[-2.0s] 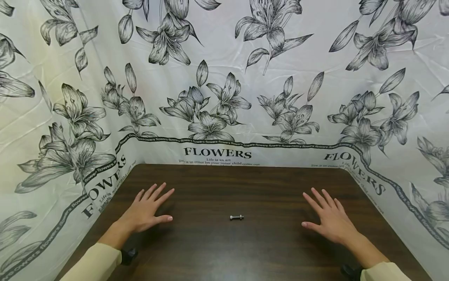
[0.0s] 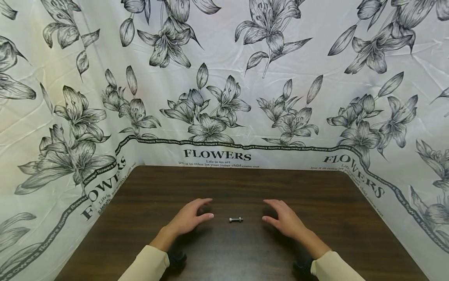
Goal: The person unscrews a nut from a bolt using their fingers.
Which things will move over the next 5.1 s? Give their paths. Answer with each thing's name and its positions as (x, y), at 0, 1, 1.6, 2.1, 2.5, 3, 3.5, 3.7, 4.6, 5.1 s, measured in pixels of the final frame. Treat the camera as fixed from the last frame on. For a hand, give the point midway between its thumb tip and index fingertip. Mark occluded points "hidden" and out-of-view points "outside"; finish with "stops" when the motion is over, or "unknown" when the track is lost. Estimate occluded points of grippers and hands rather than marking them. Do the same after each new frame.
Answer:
silver metal bolt: (235, 220) (235, 220) (236, 219) (237, 218) (238, 213) (238, 205) (240, 198) (241, 196) (241, 197) (244, 199)
small silver hex nut: (240, 220) (240, 220) (241, 219) (241, 217) (243, 212) (243, 205) (245, 198) (247, 195) (247, 197) (249, 199)
left hand: (207, 209) (224, 213) (227, 218) (228, 220) (229, 214) (229, 206) (231, 199) (231, 197) (233, 198) (236, 200)
right hand: (259, 211) (241, 215) (237, 220) (238, 219) (240, 214) (240, 207) (242, 199) (244, 197) (245, 197) (245, 201)

